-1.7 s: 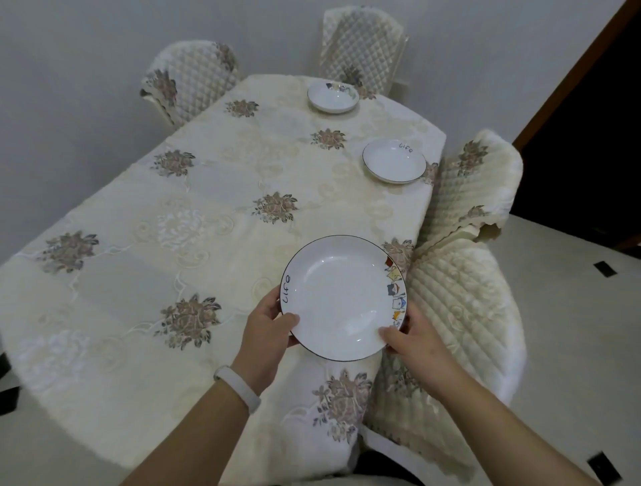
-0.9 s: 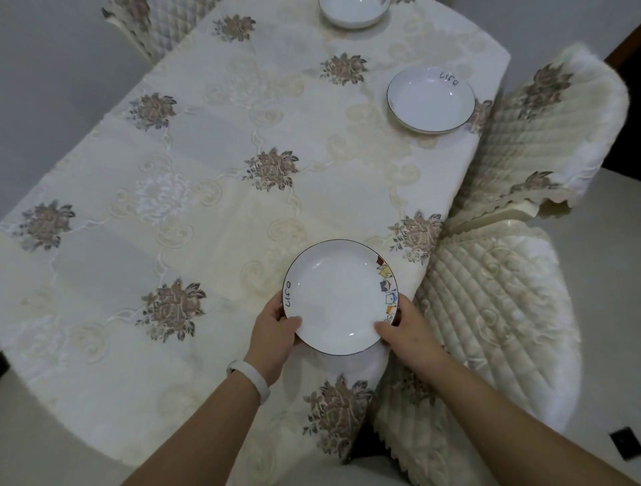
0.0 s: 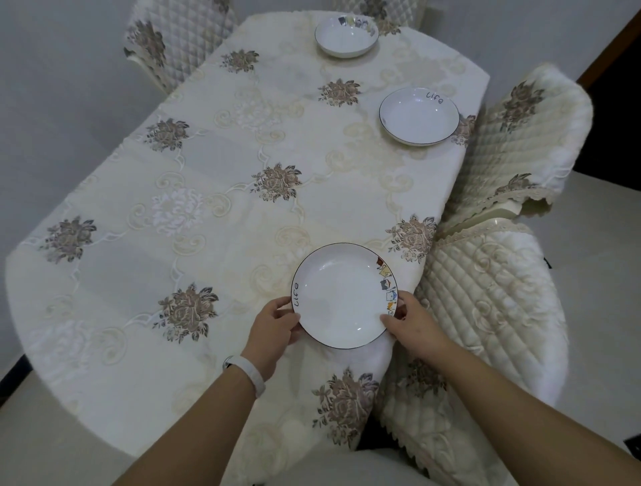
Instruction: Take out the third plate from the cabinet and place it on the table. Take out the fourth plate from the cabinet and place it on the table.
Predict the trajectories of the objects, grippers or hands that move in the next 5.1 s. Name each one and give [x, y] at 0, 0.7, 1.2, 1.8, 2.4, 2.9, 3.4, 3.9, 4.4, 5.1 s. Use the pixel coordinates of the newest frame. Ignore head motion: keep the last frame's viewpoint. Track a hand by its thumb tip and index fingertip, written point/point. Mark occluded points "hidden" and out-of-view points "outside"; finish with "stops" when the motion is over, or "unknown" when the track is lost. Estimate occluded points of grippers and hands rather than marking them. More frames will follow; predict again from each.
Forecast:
left hand: [297, 316]/[293, 300] [266, 386]/[264, 347] [212, 484]/[204, 432] outside unknown
right hand: [380, 316]/[386, 296] [355, 373]/[367, 338] [291, 458]/[297, 400] outside outside unknown

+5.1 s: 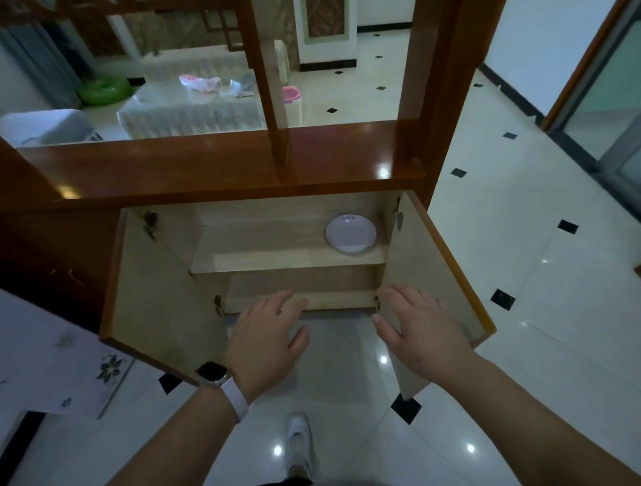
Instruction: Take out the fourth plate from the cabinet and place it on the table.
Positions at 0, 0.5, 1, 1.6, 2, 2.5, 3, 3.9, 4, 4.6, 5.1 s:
white plate with gray and yellow cats: [351, 233] [351, 233] [351, 233] [351, 233] [351, 233] [352, 233] [349, 240] [319, 256] [320, 254] [462, 309] outside
left hand: [304, 327]/[300, 306] [250, 250]/[255, 241] [279, 244]/[284, 239] [323, 243]/[321, 240] [328, 238]/[330, 239] [329, 234]/[333, 235] [327, 241]/[331, 238] [283, 259]/[288, 246] [283, 255]/[288, 242] [398, 289]/[409, 273] outside
right hand: [375, 314]/[377, 289] [309, 245]/[323, 234] [332, 249]/[344, 245] [357, 248]/[367, 249] [368, 248]/[375, 246] [365, 245]/[367, 243] [367, 255]/[367, 252] [348, 276]/[349, 265] [350, 275]/[352, 261] [509, 375]/[525, 341] outside

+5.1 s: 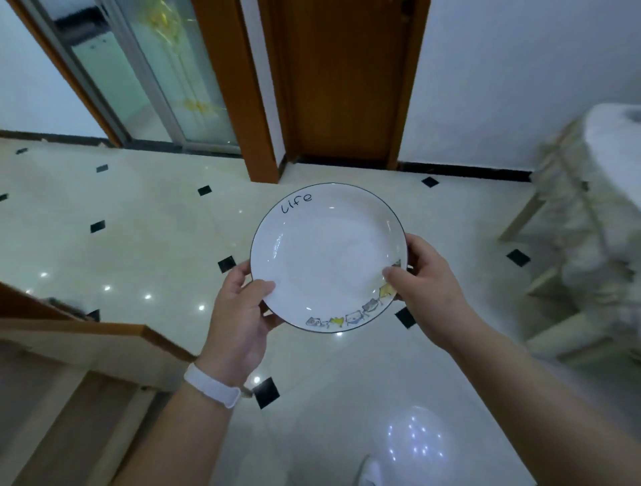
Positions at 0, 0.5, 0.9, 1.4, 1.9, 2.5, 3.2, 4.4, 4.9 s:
white plate with gray and yellow cats: [329, 258] [449, 207] [417, 141] [437, 95] [494, 78] [582, 37] [620, 16] outside outside
left hand: [272, 286]/[271, 261] [384, 217]/[394, 196] [372, 153]/[382, 136] [401, 105]/[411, 91] [456, 88]/[467, 77] [541, 48]/[554, 39] [592, 28]/[609, 18] outside outside
right hand: [388, 273]/[380, 241] [496, 247]/[493, 217] [456, 180]/[458, 153] [469, 133]/[476, 113] [514, 111]/[523, 97] [602, 74]/[611, 55] [626, 54]/outside outside outside

